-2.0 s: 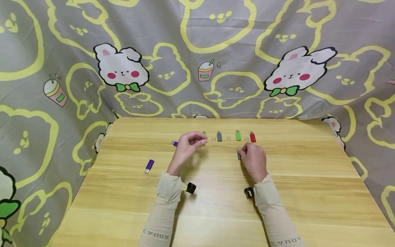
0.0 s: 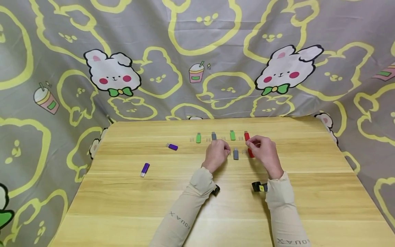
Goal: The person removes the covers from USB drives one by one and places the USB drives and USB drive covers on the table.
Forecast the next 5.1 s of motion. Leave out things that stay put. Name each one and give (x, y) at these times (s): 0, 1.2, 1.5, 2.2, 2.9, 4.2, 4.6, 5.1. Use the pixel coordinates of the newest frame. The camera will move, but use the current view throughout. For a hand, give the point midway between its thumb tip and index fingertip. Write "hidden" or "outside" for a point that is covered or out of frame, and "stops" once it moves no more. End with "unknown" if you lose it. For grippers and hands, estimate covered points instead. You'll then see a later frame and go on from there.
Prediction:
purple USB drive: (173, 147) (173, 147) (173, 147) (170, 146) (173, 148) (214, 140) (215, 140) (211, 143)
clear USB cover: (168, 145) (168, 145) (168, 145) (167, 145) (170, 148) (211, 138) (212, 138) (208, 141)
left hand: (230, 152) (181, 130) (166, 128) (157, 129) (156, 131) (192, 135) (197, 137) (207, 141)
right hand: (248, 143) (226, 142) (206, 148) (172, 145) (174, 150) (215, 142) (216, 142) (213, 144)

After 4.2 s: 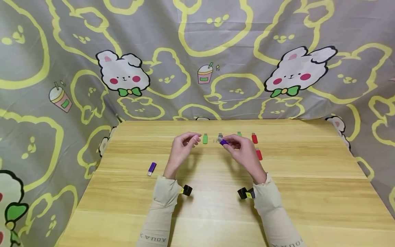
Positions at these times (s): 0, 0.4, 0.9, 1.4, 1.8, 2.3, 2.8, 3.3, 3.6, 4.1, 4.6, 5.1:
purple USB drive: (223, 142) (224, 142) (219, 144) (217, 145) (216, 146) (215, 146) (222, 146) (232, 142) (230, 147) (224, 155) stops
clear USB cover: (219, 139) (220, 139) (216, 142) (213, 144) (212, 144) (211, 144) (191, 138) (196, 137) (197, 138) (197, 138) (199, 139) (201, 141)
left hand: (199, 136) (205, 138) (215, 142) (214, 143) (212, 144) (211, 144) (193, 135) (196, 137) (197, 138) (197, 137) (199, 139) (201, 141)
right hand: (223, 143) (224, 144) (221, 146) (218, 147) (217, 147) (216, 148) (224, 148) (233, 141) (231, 145) (225, 153) stops

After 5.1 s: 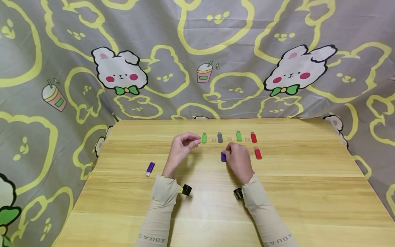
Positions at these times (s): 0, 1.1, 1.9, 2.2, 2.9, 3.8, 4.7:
clear USB cover: (201, 141) (217, 155) stops
purple USB drive: (151, 168) (151, 168) (151, 168) (151, 168) (151, 168) (148, 170) (173, 166)
clear USB cover: (147, 174) (147, 174) (147, 174) (147, 174) (147, 174) (147, 174) (169, 169)
left hand: (200, 141) (217, 156) (215, 149) (203, 138) (132, 132) (118, 142) (138, 136)
right hand: (226, 152) (250, 136) (246, 139) (237, 140) (193, 156) (147, 170) (171, 170)

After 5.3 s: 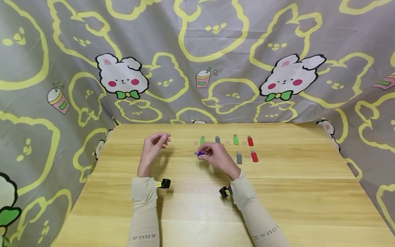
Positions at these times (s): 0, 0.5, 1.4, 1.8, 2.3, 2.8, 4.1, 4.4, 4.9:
purple USB drive: (201, 153) (213, 148) (209, 146) (209, 147) (208, 147) (218, 148) (206, 156) (203, 158) (203, 160)
clear USB cover: (196, 154) (209, 146) (206, 145) (206, 146) (205, 146) hidden (188, 142) stops
left hand: (168, 136) (188, 139) (207, 145) stops
right hand: (197, 157) (212, 149) (209, 148) (208, 149) (208, 149) (219, 147) (205, 153) stops

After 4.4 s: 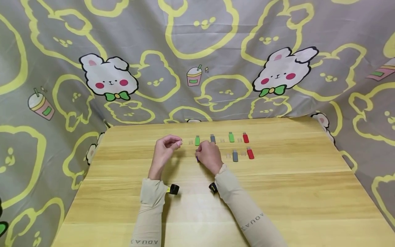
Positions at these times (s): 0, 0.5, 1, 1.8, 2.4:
clear USB cover: (181, 143) (180, 145) (184, 148) (190, 156) (190, 157)
left hand: (181, 142) (180, 144) (184, 147) (191, 156) (190, 155)
right hand: (197, 155) (199, 156) (205, 151) (228, 142) (238, 141)

